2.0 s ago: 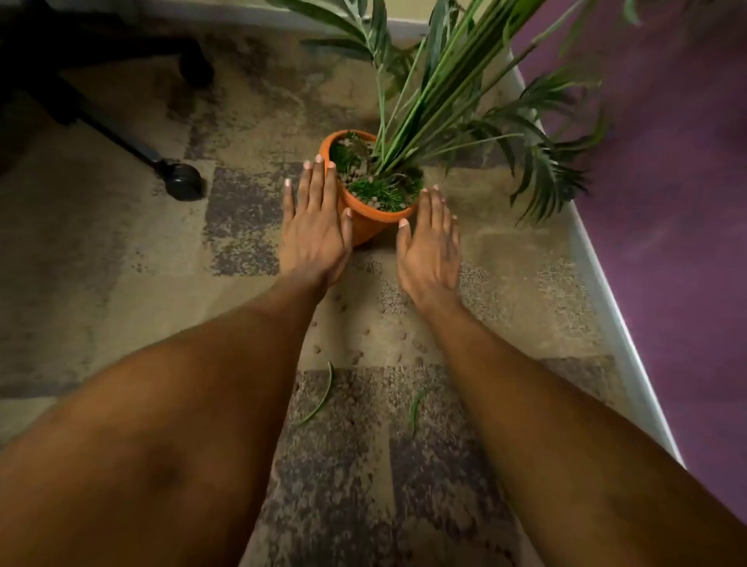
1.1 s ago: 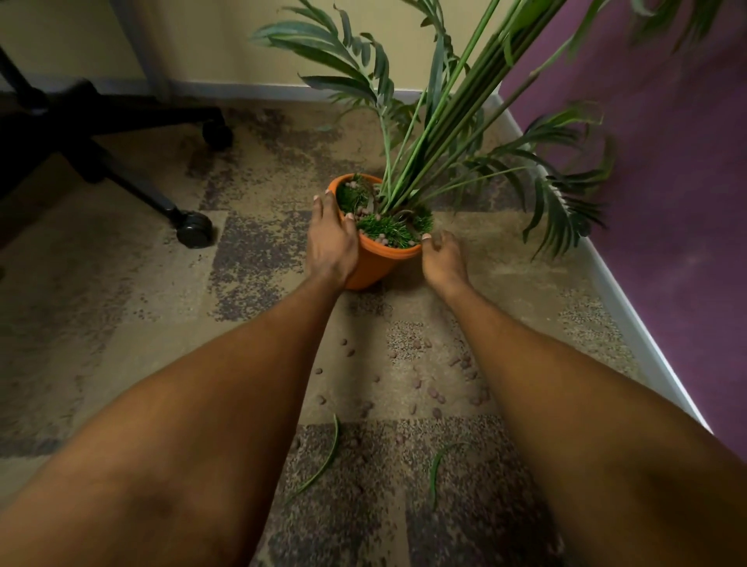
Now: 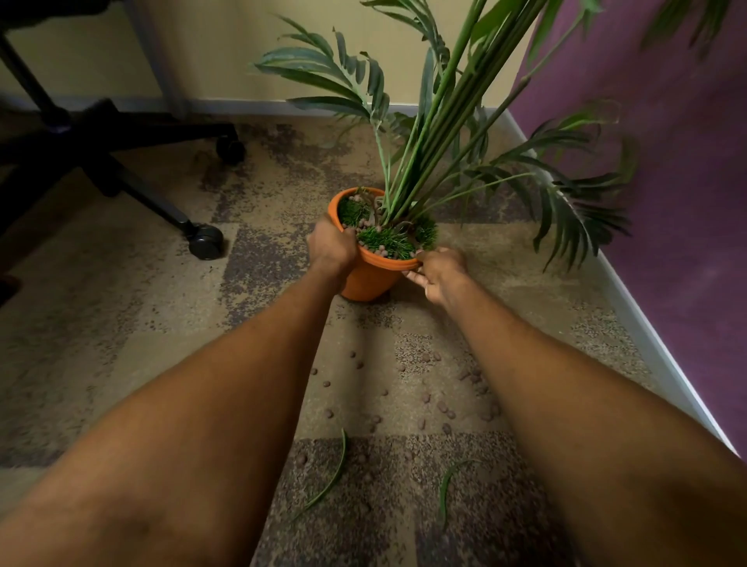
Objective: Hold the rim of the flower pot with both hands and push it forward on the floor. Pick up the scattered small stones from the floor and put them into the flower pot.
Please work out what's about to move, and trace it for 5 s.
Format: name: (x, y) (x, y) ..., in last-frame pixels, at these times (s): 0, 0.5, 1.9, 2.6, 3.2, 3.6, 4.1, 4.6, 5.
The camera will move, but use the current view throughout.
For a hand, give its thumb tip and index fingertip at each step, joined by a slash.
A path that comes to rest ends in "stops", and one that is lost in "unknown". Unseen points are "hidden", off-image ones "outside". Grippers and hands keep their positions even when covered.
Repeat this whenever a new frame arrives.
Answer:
orange flower pot with plant: (377, 241) (371, 240) (360, 247) stops
handful of small stones: hidden hidden hidden hidden hidden hidden (348, 356) (340, 276) (340, 243)
handful of small stones: hidden hidden hidden hidden hidden hidden (331, 369) (332, 367) (322, 331)
left hand: (350, 229)/(341, 225) (335, 232)/(334, 230) (329, 249)/(319, 248) (329, 261)/(314, 248) (324, 358)/(317, 324) (322, 379)/(325, 364) (329, 379)/(328, 377) (317, 387)/(327, 390) (304, 348)/(320, 350)
right hand: (417, 258)/(426, 248) (410, 252)/(421, 242) (398, 251)/(402, 241) (388, 262)/(403, 249) (363, 361)/(364, 325) (367, 369)/(343, 343) (355, 362)/(349, 363) (349, 300)/(336, 291) (348, 260)/(337, 258)

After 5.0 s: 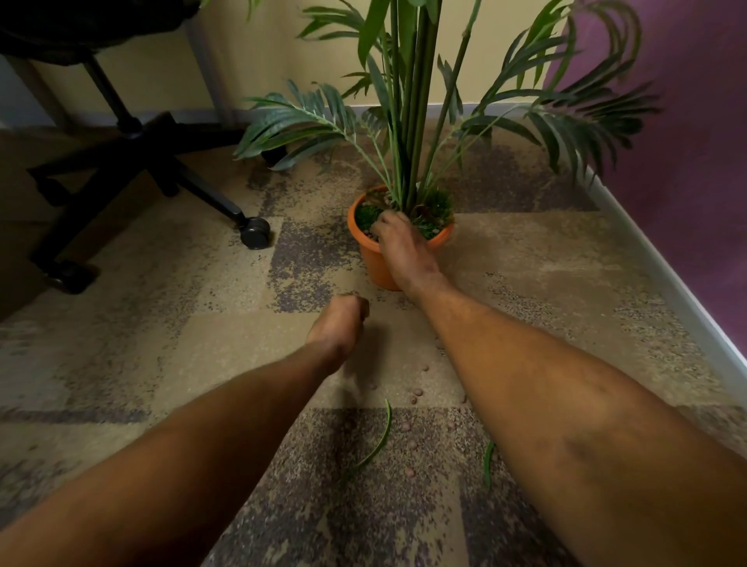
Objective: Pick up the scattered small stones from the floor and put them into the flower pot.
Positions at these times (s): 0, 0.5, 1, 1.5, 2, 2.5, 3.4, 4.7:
handful of small stones: (364, 307) (348, 246) (368, 228) hidden hidden hidden hidden hidden
handful of small stones: hidden hidden hidden hidden hidden hidden (450, 347) (392, 237)
handful of small stones: hidden hidden hidden hidden hidden hidden (467, 338) (426, 309)
left hand: (347, 324)/(362, 324) (335, 258)/(353, 260) (360, 240)/(370, 241) (368, 225)/(375, 198) (386, 292)/(371, 248) (428, 342)/(418, 300) (451, 357)/(457, 361) (385, 245)/(393, 244)
right hand: (388, 240)/(378, 239) (398, 258)/(391, 230) (422, 347)/(419, 322) (429, 358)/(427, 327) (437, 349)/(441, 312) (481, 349)/(481, 309) (477, 347)/(464, 336) (436, 320)/(421, 314)

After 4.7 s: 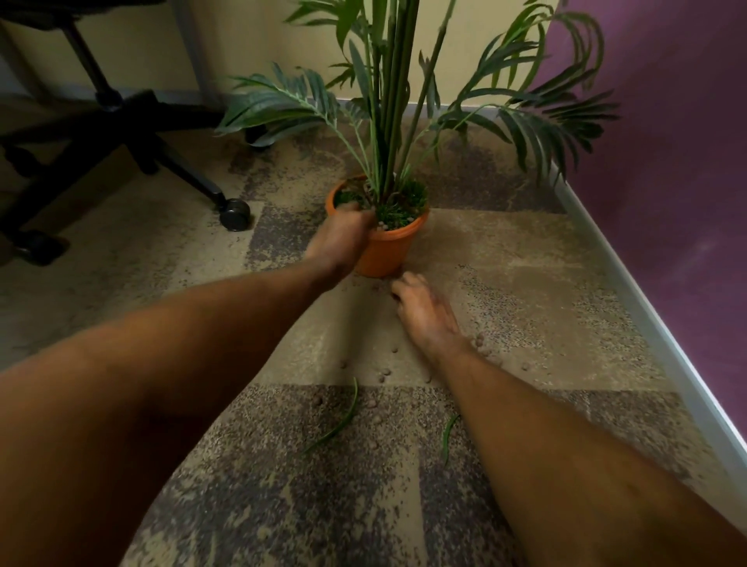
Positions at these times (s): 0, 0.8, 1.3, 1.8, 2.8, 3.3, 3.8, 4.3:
handful of small stones: (398, 292) (397, 272) (360, 206) hidden hidden hidden hidden hidden
handful of small stones: hidden hidden hidden hidden (319, 387) (323, 342) (365, 294) (366, 219)
left hand: (361, 228)/(370, 229) (350, 267)/(343, 230) (354, 312)/(345, 277) (336, 319)/(330, 285) (323, 400)/(325, 407) (315, 350)/(315, 337) (344, 332)/(337, 315) (351, 333)/(352, 312)
right hand: (407, 303)/(394, 297) (405, 279)/(392, 272) (369, 220)/(359, 217) (358, 228)/(347, 208) (338, 377)/(333, 380) (345, 361)/(324, 341) (368, 296)/(360, 286) (371, 218)/(363, 208)

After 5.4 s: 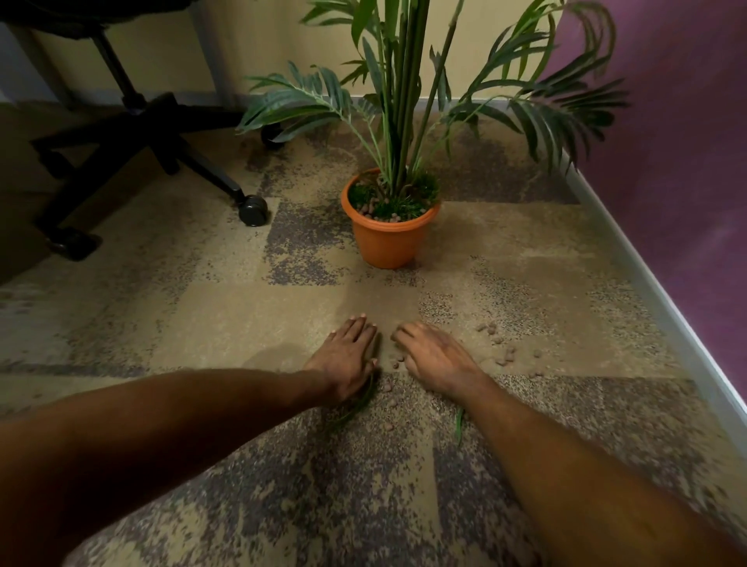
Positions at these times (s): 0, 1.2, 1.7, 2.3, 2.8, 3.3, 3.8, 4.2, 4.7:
handful of small stones: hidden (396, 388) (401, 404) (361, 249) (370, 189) hidden hidden hidden hidden
handful of small stones: hidden (418, 332) (408, 337) (397, 344) (399, 344) (400, 341) (394, 261) (367, 208) hidden
left hand: (379, 359)/(372, 323) (398, 385)/(398, 388) (392, 411)/(401, 411) (351, 255)/(367, 256) (360, 193)/(374, 187) (355, 229)/(356, 203) (380, 323)/(373, 292) (379, 330)/(371, 304) (376, 329)/(368, 302)
right hand: (402, 356)/(390, 333) (424, 338)/(409, 338) (421, 344)/(404, 337) (405, 357)/(389, 346) (412, 356)/(394, 344) (417, 356)/(399, 345) (400, 267)/(393, 274) (377, 211)/(369, 214) (374, 209)/(363, 199)

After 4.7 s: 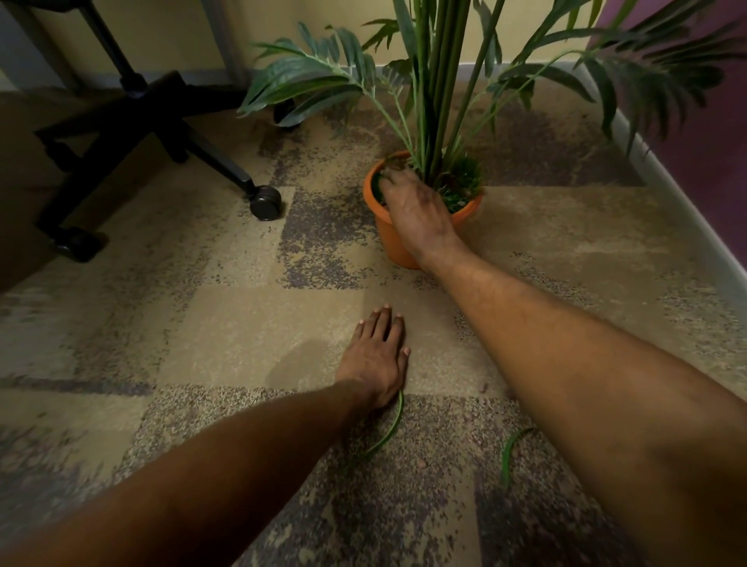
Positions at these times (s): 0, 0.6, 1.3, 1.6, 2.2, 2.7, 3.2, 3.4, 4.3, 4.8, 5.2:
handful of small stones: hidden hidden hidden hidden (547, 348) (531, 341) (482, 243) (439, 198) hidden hidden hidden
handful of small stones: hidden hidden hidden hidden (568, 371) (579, 379) (581, 388) (578, 393) (546, 375) (445, 259) (412, 199)
left hand: (408, 343)/(397, 309) (445, 358)/(434, 315) (529, 361)/(525, 319) (537, 339)/(545, 310) (547, 353)/(551, 356) (517, 348)/(525, 346) (473, 253)/(488, 237) (427, 217)/(441, 201) (414, 236)/(412, 196) (423, 328)/(424, 283) (421, 354)/(427, 318)
right hand: (405, 202)/(392, 190) (459, 340)/(460, 304) (553, 380)/(561, 345) (562, 379)/(565, 347) (571, 390)/(563, 368) (574, 397)/(564, 373) (586, 408)/(572, 390) (586, 416)/(568, 398) (551, 387)/(539, 379) (449, 268)/(439, 266) (419, 214)/(409, 210)

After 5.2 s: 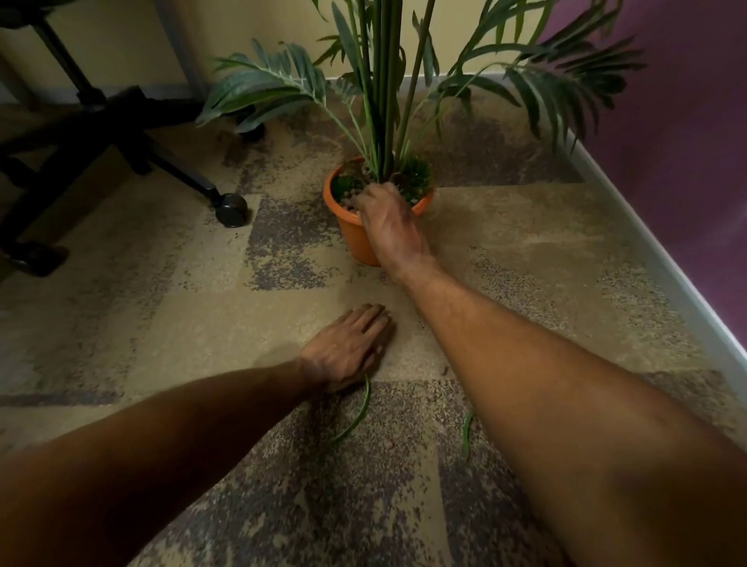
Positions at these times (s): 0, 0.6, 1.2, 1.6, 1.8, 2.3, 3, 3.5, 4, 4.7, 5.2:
handful of small stones: hidden hidden hidden hidden hidden (468, 365) (462, 356) (462, 352) (413, 262) (369, 184) hidden
handful of small stones: hidden hidden hidden hidden hidden hidden hidden (474, 365) (454, 361) (454, 366) (426, 294)
left hand: (381, 343)/(387, 309) (391, 345)/(387, 328) (390, 346)/(382, 321) (408, 350)/(400, 317) (416, 362)/(413, 325) (455, 374)/(458, 341) (451, 355)/(457, 351) (453, 357)/(458, 365) (411, 270)/(415, 272) (367, 195)/(371, 195) (362, 264)/(354, 244)
right hand: (371, 213)/(362, 209) (357, 197)/(345, 194) (380, 240)/(363, 214) (430, 333)/(433, 295) (449, 359)/(453, 320) (510, 366)/(512, 336) (463, 366)/(471, 352) (463, 376)/(462, 352) (469, 368)/(450, 368) (468, 374)/(447, 366) (435, 298)/(423, 300)

